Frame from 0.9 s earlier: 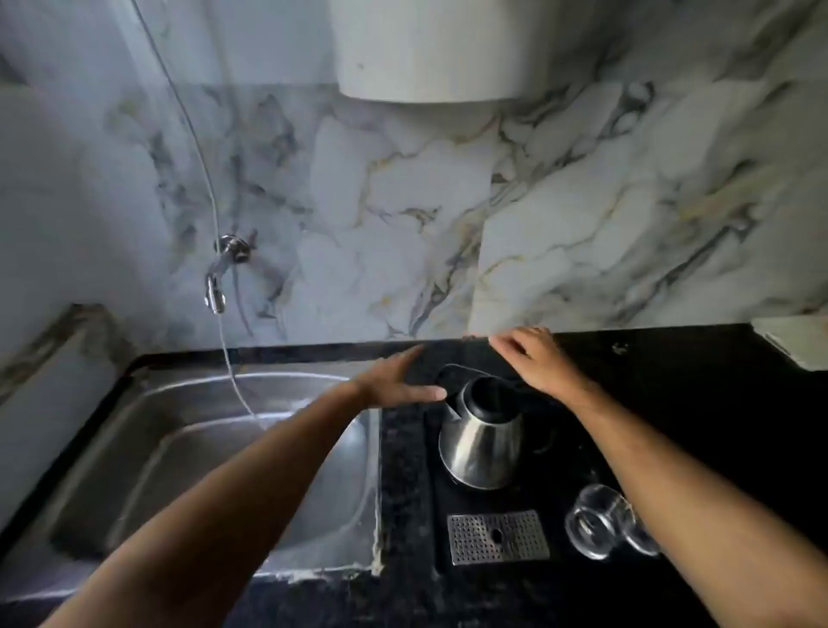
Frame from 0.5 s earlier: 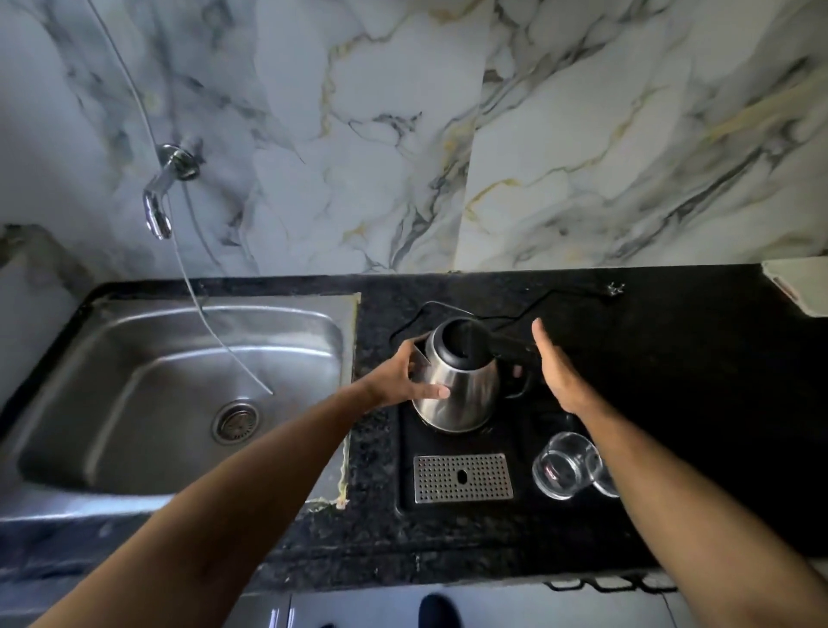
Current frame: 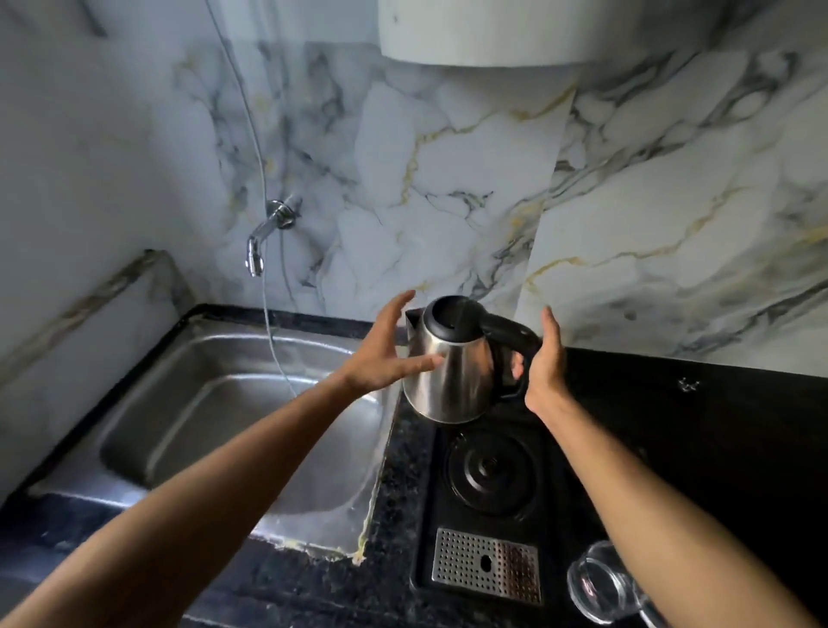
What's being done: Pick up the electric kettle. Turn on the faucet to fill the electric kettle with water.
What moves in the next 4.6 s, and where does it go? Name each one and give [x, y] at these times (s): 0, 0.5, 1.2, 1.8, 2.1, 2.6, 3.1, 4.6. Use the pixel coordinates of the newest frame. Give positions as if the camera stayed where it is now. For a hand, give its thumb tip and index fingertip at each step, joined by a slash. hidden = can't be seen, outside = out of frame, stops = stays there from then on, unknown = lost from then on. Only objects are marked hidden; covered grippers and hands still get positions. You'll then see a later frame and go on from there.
stainless steel electric kettle: [452, 364] [304, 355] [246, 315] [241, 314] [238, 317] [241, 318] stops
left hand: [441, 360]/[415, 298] [318, 334]/[304, 298] [260, 253]/[242, 253] [256, 259]/[245, 252] [236, 233]/[243, 253] [218, 218]/[242, 247] [215, 214]/[242, 247] [245, 234]/[239, 214]
right hand: [541, 309]/[522, 356] [379, 293]/[363, 334] [311, 275]/[301, 307] [309, 276]/[298, 303] [308, 277]/[295, 304] [313, 280]/[296, 306] stops

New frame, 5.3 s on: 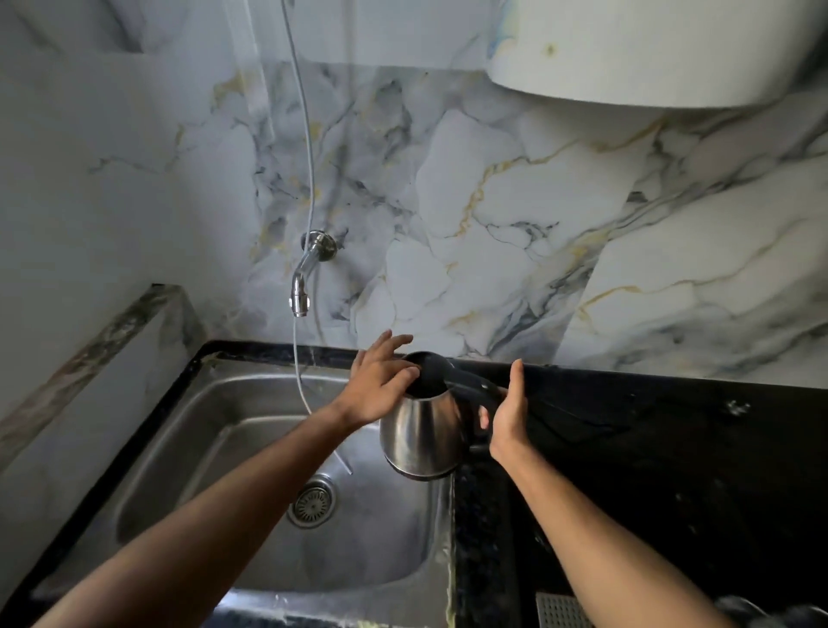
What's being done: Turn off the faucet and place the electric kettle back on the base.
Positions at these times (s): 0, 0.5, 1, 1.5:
stainless steel electric kettle: [423, 418] [562, 452] [615, 506] [611, 513]
left hand: [410, 367]/[422, 369] [518, 381]/[536, 406] [563, 422]/[557, 454] [568, 432]/[551, 466]
right hand: [515, 359]/[484, 394] [679, 396]/[637, 425] [700, 450]/[692, 480] [692, 481]/[683, 499]

